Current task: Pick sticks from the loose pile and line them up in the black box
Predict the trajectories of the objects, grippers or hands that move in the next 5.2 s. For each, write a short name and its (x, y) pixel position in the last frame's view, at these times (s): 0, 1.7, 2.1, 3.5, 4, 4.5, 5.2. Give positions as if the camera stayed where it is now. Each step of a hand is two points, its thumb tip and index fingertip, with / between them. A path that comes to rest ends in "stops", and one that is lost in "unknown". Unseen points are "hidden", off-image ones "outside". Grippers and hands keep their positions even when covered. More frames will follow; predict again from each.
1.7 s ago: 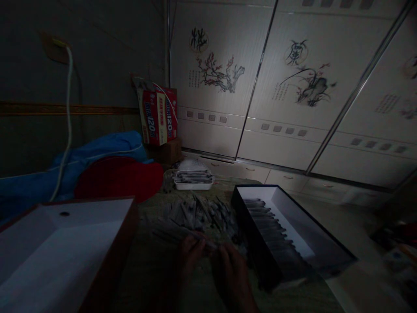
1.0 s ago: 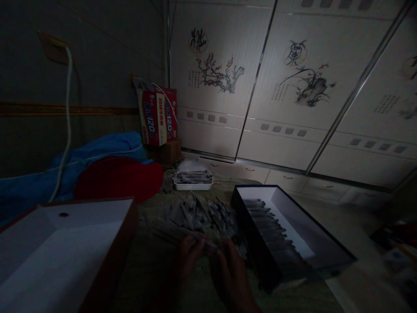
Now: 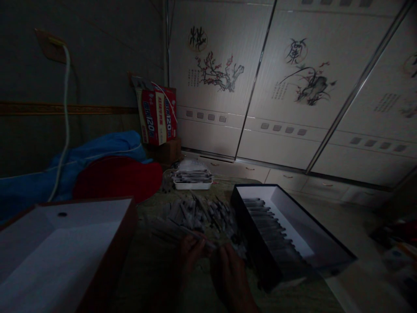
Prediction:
translucent pen-like stick: (203, 242) (232, 237) (232, 239) (204, 248) (203, 249) (254, 210) (256, 205)
left hand: (205, 238)/(205, 240) (218, 239)/(225, 237) (208, 227)/(208, 227) (197, 231)/(201, 231) (196, 231)/(199, 232) (201, 235)/(203, 239) (196, 233)/(199, 236)
right hand: (218, 259)/(218, 250) (238, 242)/(235, 238) (234, 253)/(230, 244) (209, 262)/(205, 271) (211, 256)/(206, 279) (267, 222)/(258, 221) (271, 210)/(264, 209)

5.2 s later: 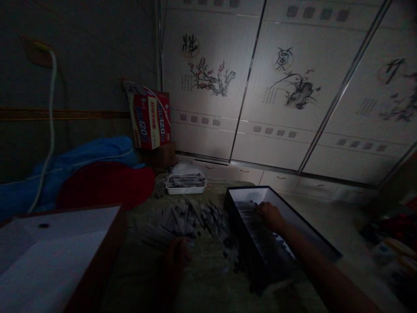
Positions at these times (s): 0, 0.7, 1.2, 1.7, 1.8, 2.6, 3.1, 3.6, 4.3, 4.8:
translucent pen-like stick: hidden hidden hidden (195, 242) (194, 244) (174, 240) (174, 240) (174, 239) (173, 238) (179, 240)
thin dark refill stick: hidden hidden hidden hidden hidden hidden (207, 238) (210, 238) (208, 248) (207, 245)
left hand: (187, 238)/(190, 242) (163, 236)/(167, 236) (160, 237)/(166, 237) (180, 238)/(181, 238) (189, 241)/(188, 239) (179, 234)/(179, 242) (180, 234)/(179, 241) (179, 234)/(180, 241) (174, 233)/(175, 237) (180, 235)/(180, 239)
right hand: (263, 212)/(256, 211) (210, 256)/(205, 253) (193, 255)/(188, 253) (212, 258)/(209, 256) (209, 260)/(206, 259) (212, 236)/(210, 238) (214, 246)/(213, 250) (216, 244)/(215, 249) (217, 267)/(214, 268) (215, 261)/(212, 263)

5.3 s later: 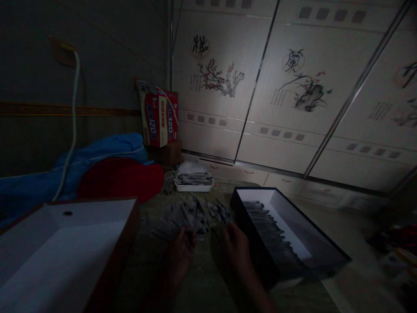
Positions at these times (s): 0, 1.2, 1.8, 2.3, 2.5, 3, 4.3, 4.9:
translucent pen-like stick: (184, 231) (195, 236) (197, 236) (200, 239) stops
left hand: (186, 232)/(185, 228) (201, 233)/(199, 235) (202, 233)/(199, 236) (206, 236)/(202, 238) stops
right hand: (223, 229)/(220, 234) (219, 251)/(217, 250) (223, 253)/(218, 246) (220, 253)/(217, 252) (220, 251)/(217, 249) (221, 253)/(217, 254) (220, 255)/(215, 262) (221, 255)/(214, 260)

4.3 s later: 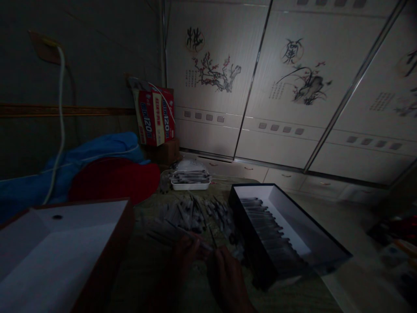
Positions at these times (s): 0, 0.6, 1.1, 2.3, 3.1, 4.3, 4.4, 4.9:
translucent pen-like stick: (197, 242) (197, 242) (197, 242) (223, 238) (216, 246) (202, 251) stops
left hand: (202, 238)/(200, 240) (201, 237)/(199, 239) (201, 238)/(199, 240) (195, 227)/(203, 222) (190, 227)/(191, 222) (193, 231)/(197, 231) (193, 232)/(197, 232) (195, 233)/(199, 234)
right hand: (215, 255)/(211, 263) (216, 256)/(210, 261) (215, 255)/(210, 262) (225, 249)/(222, 241) (217, 258)/(210, 258) (208, 264)/(206, 271) (207, 265)/(206, 272) (209, 260)/(202, 273)

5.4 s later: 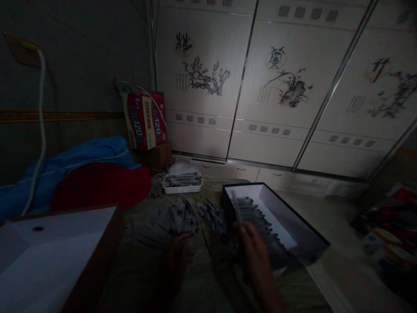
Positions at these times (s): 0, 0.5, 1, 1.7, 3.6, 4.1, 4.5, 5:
translucent pen-like stick: (237, 210) (244, 202) (242, 199) hidden hidden hidden hidden hidden
thin dark refill stick: (206, 243) (206, 243) (206, 243) hidden (199, 244) (193, 252) hidden hidden
translucent pen-like stick: hidden hidden hidden hidden (170, 236) (175, 236) (181, 240) (175, 236)
left hand: (188, 240)/(190, 236) (190, 239)/(193, 239) (189, 240)/(193, 240) (168, 237)/(168, 234) (171, 233)/(170, 233) (176, 232)/(177, 234) (193, 244)/(193, 244) (179, 237)/(178, 236)
right hand: (248, 223)/(239, 223) (257, 205)/(257, 204) (254, 198)/(250, 196) (201, 251)/(196, 250) (208, 252)/(208, 258) (205, 262)/(206, 271) (212, 253)/(212, 249) (229, 261)/(220, 257)

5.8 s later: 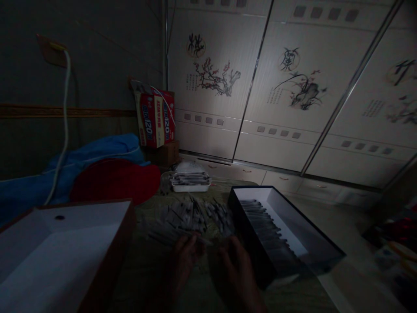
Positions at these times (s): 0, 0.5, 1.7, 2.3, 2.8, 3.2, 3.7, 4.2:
translucent pen-like stick: (194, 238) (198, 240) (199, 240) (199, 242) (200, 241) (200, 241) (264, 234) (251, 234)
left hand: (199, 236)/(197, 236) (201, 238)/(201, 238) (204, 240)/(203, 241) (204, 240)/(204, 242) (205, 240)/(204, 242) (206, 242)/(205, 244) (226, 271)/(227, 262) (225, 266)/(232, 257)
right hand: (222, 250)/(221, 252) (217, 251)/(216, 249) (219, 257)/(215, 254) (219, 258)/(215, 257) (218, 258)/(215, 261) (218, 258)/(214, 258) (255, 251)/(251, 243) (250, 251)/(244, 243)

